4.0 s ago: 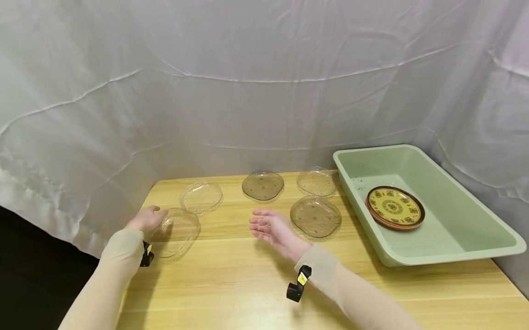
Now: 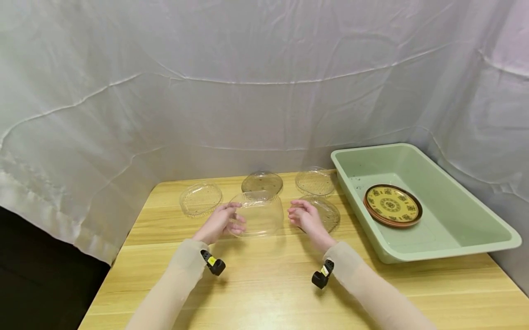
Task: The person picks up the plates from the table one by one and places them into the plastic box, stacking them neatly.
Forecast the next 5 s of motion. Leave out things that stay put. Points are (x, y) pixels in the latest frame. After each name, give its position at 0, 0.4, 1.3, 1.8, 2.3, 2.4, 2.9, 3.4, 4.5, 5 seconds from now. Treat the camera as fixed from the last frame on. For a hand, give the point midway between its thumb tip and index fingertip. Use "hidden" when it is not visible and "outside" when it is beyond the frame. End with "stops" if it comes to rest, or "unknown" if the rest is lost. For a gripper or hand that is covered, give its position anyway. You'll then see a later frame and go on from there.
clear plastic plate: (255, 214) (264, 207) (276, 208) (281, 211) (284, 211) (285, 211) (289, 205) (309, 189) (385, 166) (392, 176)
left hand: (242, 207) (248, 199) (262, 196) (267, 199) (269, 198) (270, 197) (267, 190) (276, 189) (346, 203) (380, 222)
right hand: (294, 208) (297, 200) (297, 199) (298, 204) (301, 204) (302, 204) (309, 201) (327, 187) (403, 165) unknown

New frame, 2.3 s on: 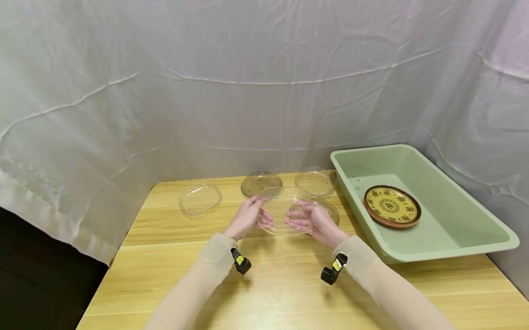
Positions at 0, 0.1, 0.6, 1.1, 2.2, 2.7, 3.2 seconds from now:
clear plastic plate: (283, 211) (284, 211) (289, 205) (309, 189) (383, 166) (391, 177) (396, 185)
left hand: (269, 198) (269, 197) (267, 190) (275, 189) (346, 204) (379, 223) (384, 232)
right hand: (300, 204) (301, 204) (309, 201) (327, 188) (402, 166) unknown

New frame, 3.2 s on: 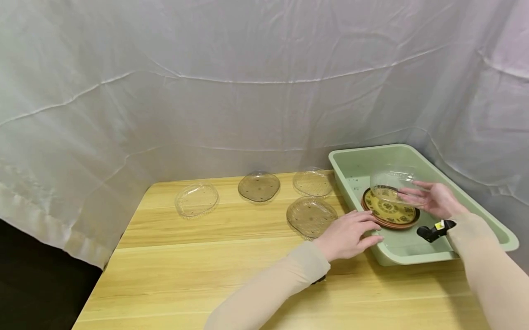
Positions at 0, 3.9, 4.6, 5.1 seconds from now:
clear plastic plate: (395, 186) (394, 203) stops
left hand: (383, 234) (374, 226) (305, 200) (296, 207)

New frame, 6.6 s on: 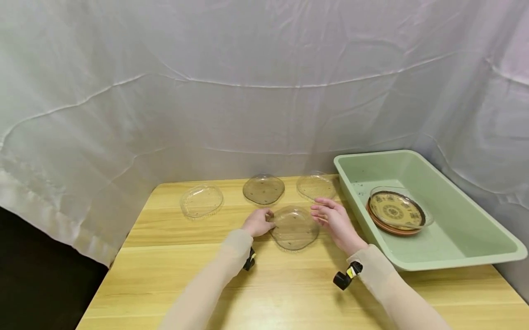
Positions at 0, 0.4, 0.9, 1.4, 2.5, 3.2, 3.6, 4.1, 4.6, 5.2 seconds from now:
brown translucent plastic plate: (294, 227) (278, 233) (274, 235) (274, 234) (258, 229) (249, 226) (253, 225) (265, 222) (277, 220) (287, 219)
left hand: (277, 220) (266, 220) (259, 225) (259, 227) (247, 218) (237, 214) (240, 213) (252, 209) (263, 203) (272, 203)
right hand: (316, 204) (312, 206) (306, 212) (304, 215) (300, 218) (299, 219) (299, 217) (299, 212) (300, 206) (300, 207)

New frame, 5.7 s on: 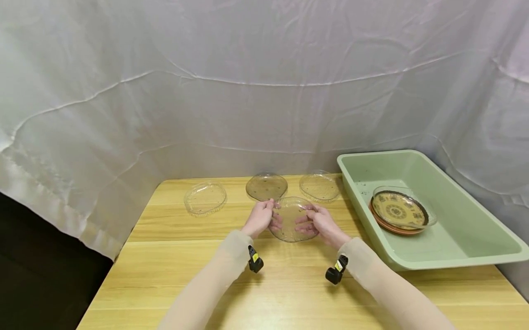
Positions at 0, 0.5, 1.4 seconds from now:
brown translucent plastic plate: (293, 219) (293, 219) (305, 202)
left hand: (278, 203) (278, 203) (277, 191)
right hand: (305, 210) (305, 211) (318, 197)

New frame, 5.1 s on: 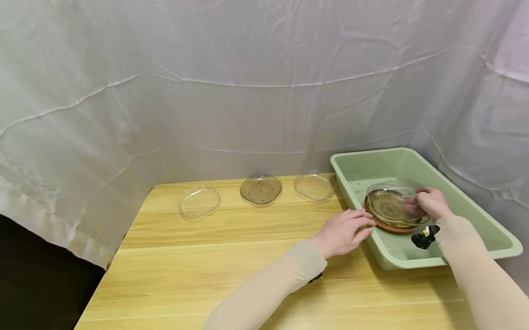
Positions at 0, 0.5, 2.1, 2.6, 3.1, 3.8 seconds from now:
left hand: (376, 227) (376, 227) (376, 227) (376, 227) (374, 226) (332, 204)

